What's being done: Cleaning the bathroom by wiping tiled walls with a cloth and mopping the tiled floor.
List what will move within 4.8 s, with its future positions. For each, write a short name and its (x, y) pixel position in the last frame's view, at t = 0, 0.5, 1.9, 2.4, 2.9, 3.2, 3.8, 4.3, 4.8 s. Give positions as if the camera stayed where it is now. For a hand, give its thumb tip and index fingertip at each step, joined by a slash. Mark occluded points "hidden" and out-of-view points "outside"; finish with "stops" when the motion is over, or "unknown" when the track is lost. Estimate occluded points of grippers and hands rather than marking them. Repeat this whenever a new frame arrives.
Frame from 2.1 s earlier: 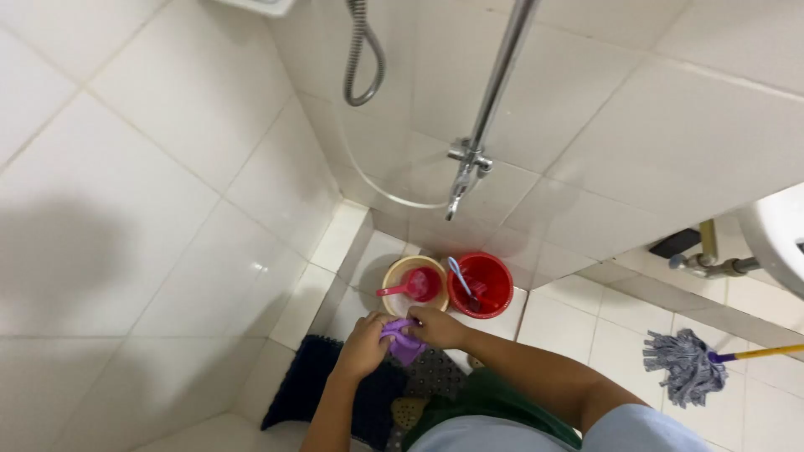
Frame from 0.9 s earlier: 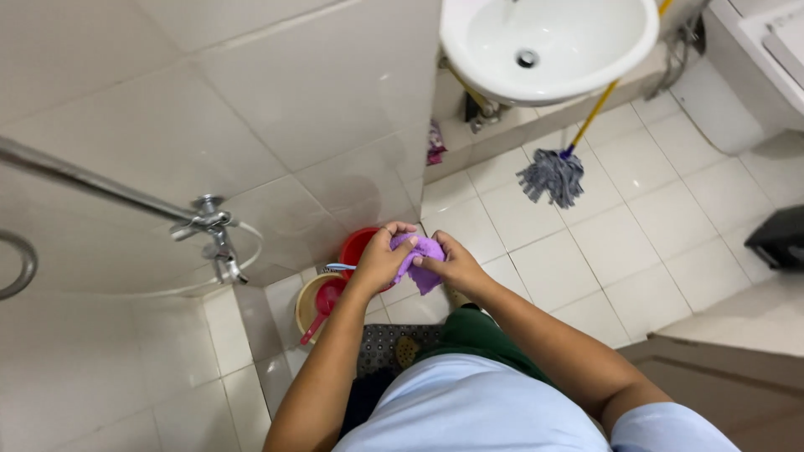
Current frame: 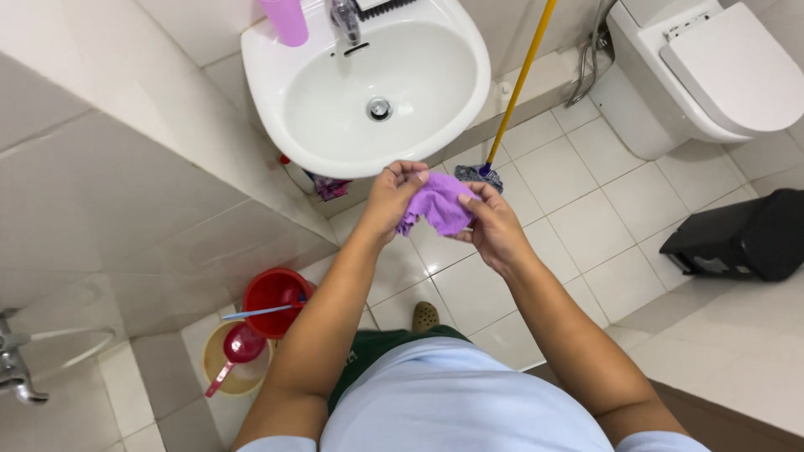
purple cloth: (437, 203) (410, 121) (371, 89) (368, 97) (367, 106) (367, 90) (374, 78) (408, 80) (414, 81)
chrome sink faucet lever: (342, 10) (342, 10) (342, 10) (342, 10) (342, 10) (342, 10) outside (335, 2) (335, 2)
left hand: (425, 173)/(425, 168) (393, 99)/(393, 109) (352, 84)/(347, 83) (340, 86)/(349, 84) (338, 94)/(341, 106) (359, 79)/(348, 89) (365, 67)/(360, 73) (435, 87)/(386, 66) (412, 99)/(396, 86)
right hand: (461, 196)/(458, 189) (433, 97)/(425, 89) (374, 35)/(370, 26) (356, 66)/(349, 76) (346, 75)/(347, 86) (369, 63)/(360, 66) (345, 13)/(337, 19) (390, 66)/(395, 85) (412, 78)/(401, 73)

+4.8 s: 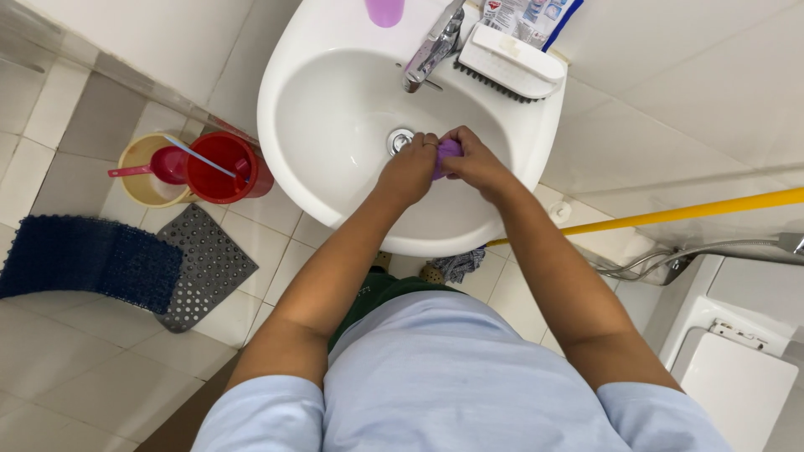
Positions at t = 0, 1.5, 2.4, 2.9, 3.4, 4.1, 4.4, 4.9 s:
purple cloth: (446, 156) (437, 141) (430, 168) (421, 170) (442, 155) (437, 164) (441, 170) (455, 166)
left hand: (430, 167)/(430, 142) (402, 129)/(404, 130) (419, 165)/(423, 150) (418, 194)/(417, 187) (424, 170)/(433, 135) (432, 183)/(435, 168) (432, 178)/(431, 157) (434, 172)/(442, 141)
right hand: (441, 156)/(445, 138) (434, 172)/(439, 135) (422, 178)/(432, 164) (430, 178)/(424, 161) (428, 190)/(433, 143) (448, 161)/(448, 152) (451, 168)/(447, 156) (472, 176)/(472, 160)

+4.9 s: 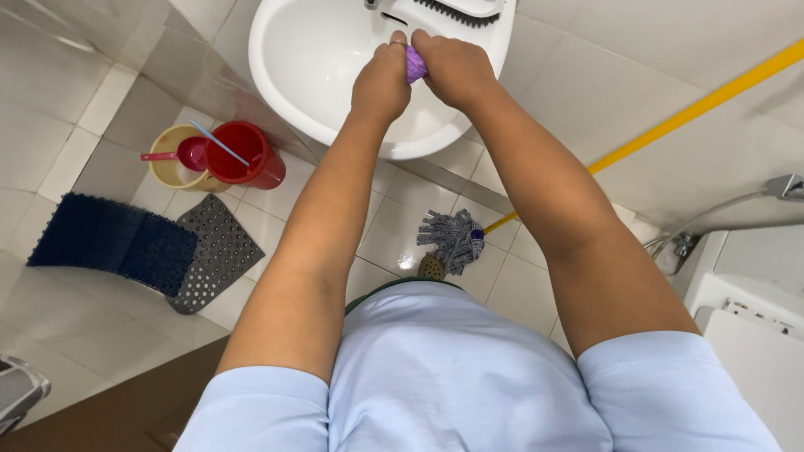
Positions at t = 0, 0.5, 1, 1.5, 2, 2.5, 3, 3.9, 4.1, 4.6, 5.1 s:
purple cloth: (413, 64) (391, 75) (366, 80) (350, 69) (344, 74) (329, 97) (292, 126) (233, 155) (248, 176) (296, 170) (359, 126)
left hand: (397, 75)/(401, 41) (373, 88)/(381, 48) (352, 94)/(355, 58) (352, 95)/(325, 43) (339, 91)/(327, 62) (312, 80)/(289, 66) (267, 100)/(261, 88) (210, 153)/(198, 137) (226, 155)/(213, 139) (259, 152)/(248, 138) (329, 115)/(313, 91)
right hand: (428, 70)/(427, 53) (390, 102)/(387, 59) (370, 90)/(369, 70) (362, 92)/(358, 49) (341, 95)/(350, 48) (328, 95)/(351, 90) (314, 101)/(307, 110) (256, 148)/(272, 132) (270, 173)/(281, 146) (320, 168)/(330, 158) (380, 107)/(385, 90)

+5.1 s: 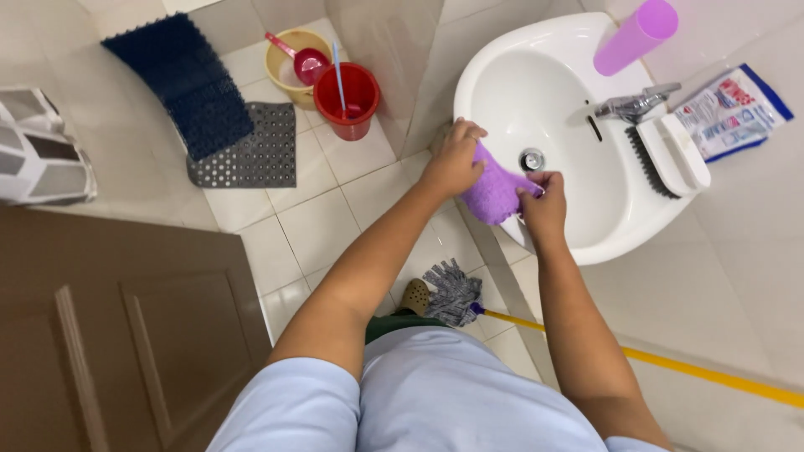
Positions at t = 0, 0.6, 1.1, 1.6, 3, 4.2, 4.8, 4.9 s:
purple cloth: (495, 188) (471, 171) (469, 180) (479, 166) (286, 34) outside outside outside
left hand: (481, 163)/(484, 135) (421, 159)/(407, 138) (345, 161)/(338, 142) (324, 151)/(319, 132) (294, 46)/(299, 35) outside outside outside
right hand: (521, 187)/(535, 177) (470, 175)/(484, 149) (373, 199)/(375, 177) (467, 178)/(492, 151) (288, 29)/(314, 38) outside outside outside

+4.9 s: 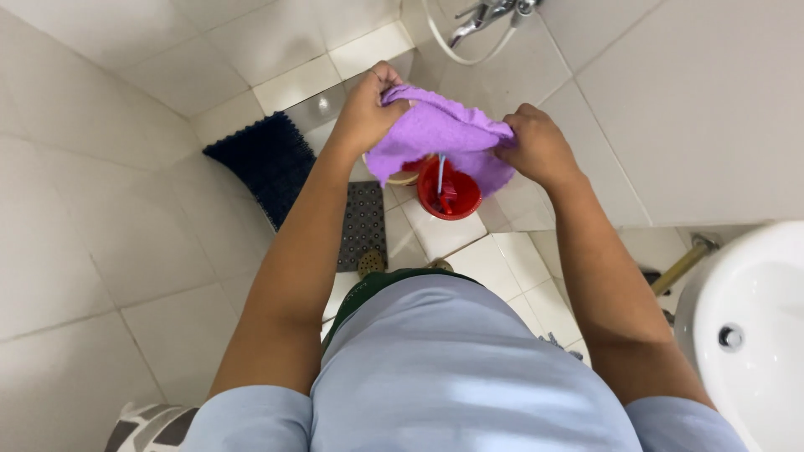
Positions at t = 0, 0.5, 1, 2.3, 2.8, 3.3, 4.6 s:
purple cloth: (440, 136) (477, 147) (449, 151) (342, 148) (319, 130) (287, 58) outside
left hand: (410, 104)/(402, 89) (426, 117)/(424, 105) (397, 116)/(373, 87) (356, 132)/(346, 134) (313, 127)/(313, 113) (261, 61)/(255, 55) outside
right hand: (498, 153)/(503, 135) (542, 124)/(545, 118) (536, 132)/(533, 121) (358, 161)/(349, 150) (342, 140)/(342, 117) (319, 77)/(323, 62) outside

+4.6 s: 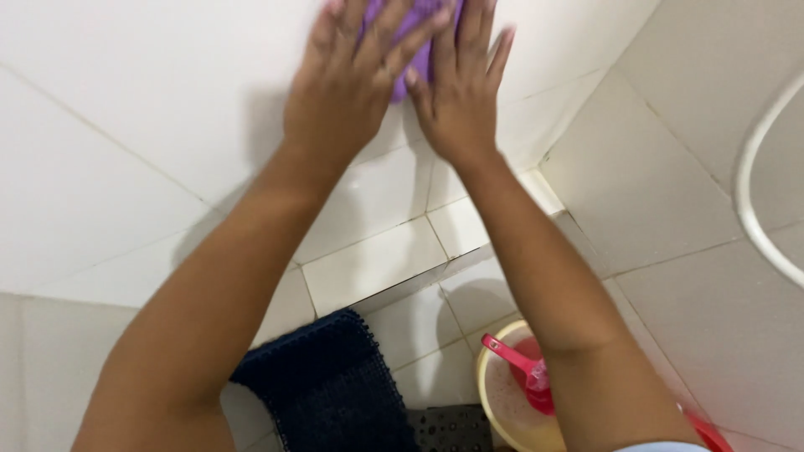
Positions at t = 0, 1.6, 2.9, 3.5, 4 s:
purple cloth: (412, 38) outside outside outside outside
left hand: (395, 68)/(426, 13) outside outside outside outside
right hand: (405, 72)/(441, 10) outside outside outside outside

